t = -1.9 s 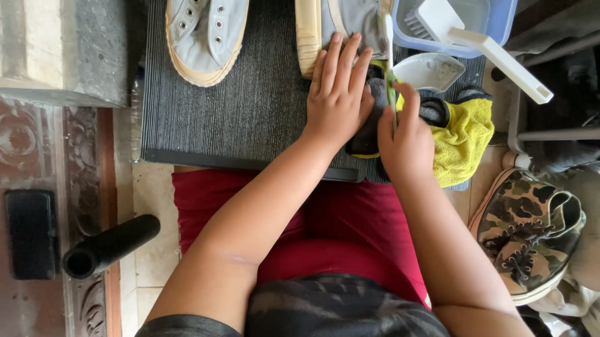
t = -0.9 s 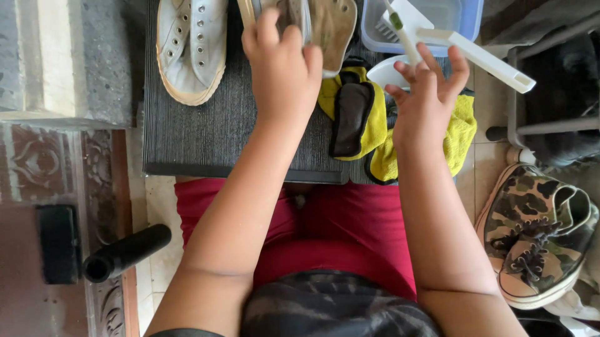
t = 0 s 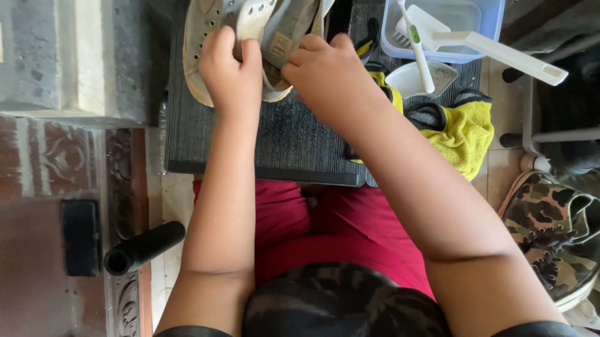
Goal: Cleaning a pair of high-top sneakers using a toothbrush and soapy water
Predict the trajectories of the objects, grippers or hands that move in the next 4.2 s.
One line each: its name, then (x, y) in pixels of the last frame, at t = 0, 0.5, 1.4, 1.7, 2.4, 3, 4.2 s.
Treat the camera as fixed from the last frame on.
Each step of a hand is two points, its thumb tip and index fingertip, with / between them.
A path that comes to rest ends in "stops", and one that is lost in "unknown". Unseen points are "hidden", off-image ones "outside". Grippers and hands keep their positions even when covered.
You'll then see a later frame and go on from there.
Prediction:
gray high-top sneaker: (286, 37) (295, 34) (308, 31) (305, 35) (290, 29) (313, 28) (320, 46)
left hand: (241, 44)/(231, 62) (245, 29)/(247, 32) (261, 44)/(266, 40) (252, 51)/(253, 57) (309, 12)/(339, 17) (312, 35)/(323, 26) (301, 65)/(334, 42)
right hand: (307, 90)/(300, 82) (324, 92)/(310, 80) (348, 17)/(340, 9) outside (348, 57)/(339, 35) (326, 102)/(319, 75) (410, 72)/(414, 60)

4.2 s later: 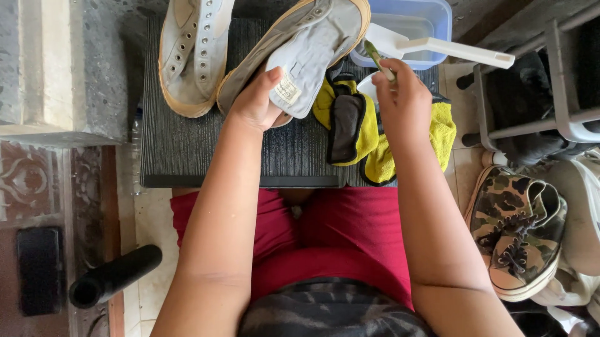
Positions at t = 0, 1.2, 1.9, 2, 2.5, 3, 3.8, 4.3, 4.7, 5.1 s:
green and white toothbrush: (374, 54) (380, 51) (353, 64) (368, 58) (368, 65) (377, 69) (335, 62) (336, 66) (328, 82) (325, 54)
left hand: (280, 71)/(308, 52) (261, 50)/(298, 42) (256, 45)/(296, 40) (259, 46)/(296, 42) (258, 45)/(298, 41) (257, 46)/(297, 41) (256, 44)/(299, 41) (260, 47)/(297, 42) (255, 43)/(299, 42) (257, 42)/(296, 29)
right hand: (379, 76)/(380, 65) (383, 89)/(384, 78) (368, 100)/(364, 88) (380, 95)/(376, 86) (387, 97)/(378, 87) (394, 101)/(387, 93) (337, 103)/(340, 89) (341, 103)/(346, 95) (342, 121)/(340, 111) (331, 89)/(334, 81)

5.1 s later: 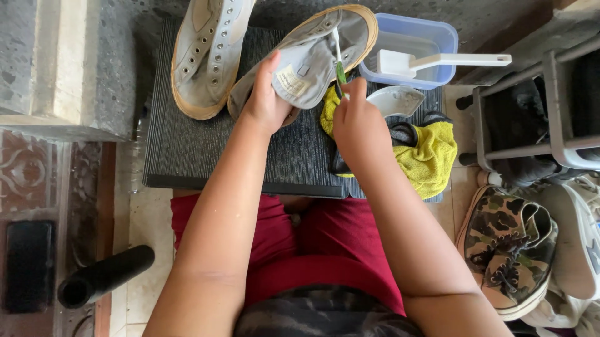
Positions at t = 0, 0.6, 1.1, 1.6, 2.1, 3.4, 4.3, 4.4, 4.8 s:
gray high-top sneaker: (304, 64) (303, 64) (300, 64) (304, 65) (295, 60) (283, 66) (287, 72) stops
green and white toothbrush: (340, 69) (332, 75) (356, 59) (377, 56) (422, 75) (379, 63) (320, 90) (309, 96) (319, 91)
left hand: (277, 53)/(314, 44) (263, 43)/(310, 43) (263, 44)/(310, 42) (266, 47)/(312, 48) (240, 53)/(284, 40) (284, 73)/(289, 66) (242, 73)/(278, 56) stops
right hand: (343, 103)/(346, 96) (338, 104)/(341, 98) (378, 81)/(373, 67) (408, 70)/(397, 56) (436, 99)/(437, 78) (392, 85)/(386, 75) (338, 129)/(330, 101) (330, 136)/(318, 110) (337, 125)/(327, 96)

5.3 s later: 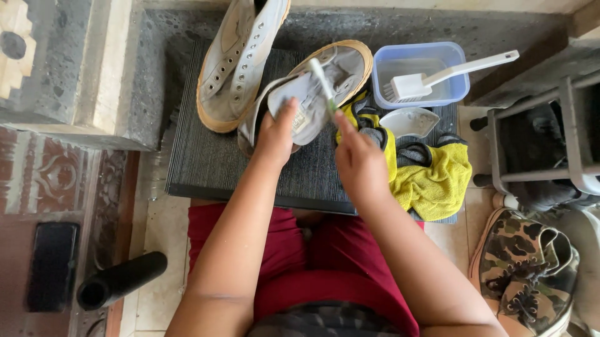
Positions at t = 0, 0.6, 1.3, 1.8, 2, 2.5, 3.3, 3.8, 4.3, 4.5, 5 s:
green and white toothbrush: (331, 104) (314, 125) (326, 115) (313, 119) (307, 110) (292, 117) (394, 93) (404, 88) (366, 118) (367, 118) (354, 123)
left hand: (298, 97)/(300, 103) (258, 100)/(292, 82) (258, 94)/(289, 75) (249, 88)/(289, 70) (253, 85)/(290, 72) (243, 93)/(276, 85) (280, 105)/(305, 88) (295, 112)/(304, 93) (354, 142)/(339, 90) (327, 103)/(333, 104) (291, 89)/(327, 87)
right hand: (346, 142)/(339, 114) (334, 160)/(323, 137) (346, 152)/(335, 128) (328, 151)/(320, 135) (324, 148)/(316, 124) (314, 153)/(300, 129) (402, 110)/(401, 99) (419, 115)/(412, 98) (381, 159)/(377, 136) (378, 158)/(374, 131) (359, 157)/(361, 132)

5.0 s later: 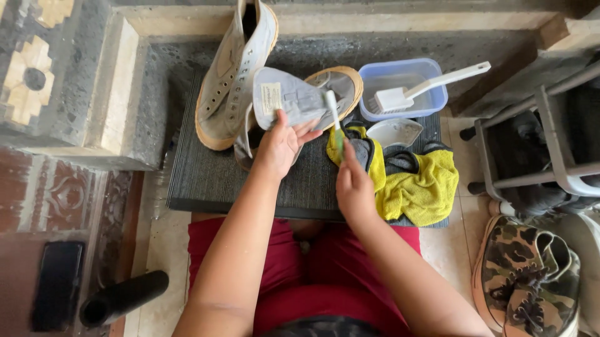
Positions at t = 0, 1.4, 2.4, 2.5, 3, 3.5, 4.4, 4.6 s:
gray high-top sneaker: (298, 110) (288, 101) (287, 102) (287, 102) (285, 104) (285, 102) (284, 100) (280, 98)
green and white toothbrush: (338, 136) (314, 130) (298, 146) (295, 151) (292, 156) (287, 153) (278, 134) (276, 127)
left hand: (278, 107)/(312, 104) (230, 108)/(290, 89) (231, 121)/(295, 97) (229, 118)/(294, 97) (234, 106)/(287, 91) (248, 104)/(288, 90) (244, 97)/(290, 82) (254, 86)/(299, 80)
right hand: (345, 167)/(346, 144) (327, 157)/(323, 132) (312, 172)/(303, 149) (311, 174)/(301, 156) (314, 178)/(302, 157) (306, 176)/(294, 154) (295, 162)/(285, 141) (297, 154)/(287, 134)

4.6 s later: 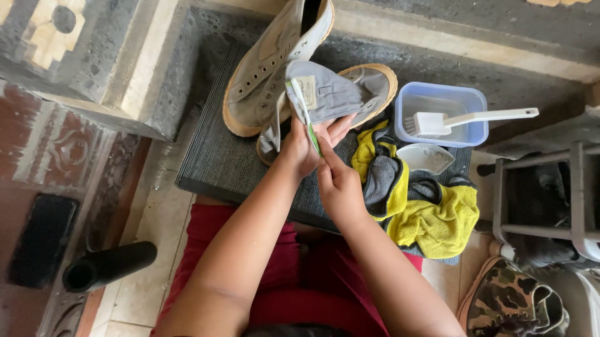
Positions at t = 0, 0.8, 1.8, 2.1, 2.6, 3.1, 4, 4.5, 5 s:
gray high-top sneaker: (326, 103) (328, 103) (336, 103) (328, 106) (326, 105) (325, 107) (325, 106) (324, 114) (334, 125)
green and white toothbrush: (310, 131) (339, 151) (417, 116) (323, 148) (314, 134) (323, 150) (332, 130) (382, 118) (354, 148)
left hand: (305, 86)/(347, 88) (300, 107)/(333, 90) (301, 87)/(314, 78) (304, 125)/(291, 99) (306, 113)/(287, 93) (290, 98)/(309, 101) (297, 95)/(314, 83) (304, 111)/(321, 103) (309, 128)/(289, 130)
right hand: (326, 164)/(320, 140) (354, 181)/(347, 153) (414, 154)/(421, 124) (336, 189)/(328, 158) (329, 172)/(323, 141) (338, 184)/(330, 158) (340, 167)/(335, 137) (387, 150)/(389, 121) (361, 179)/(360, 152)

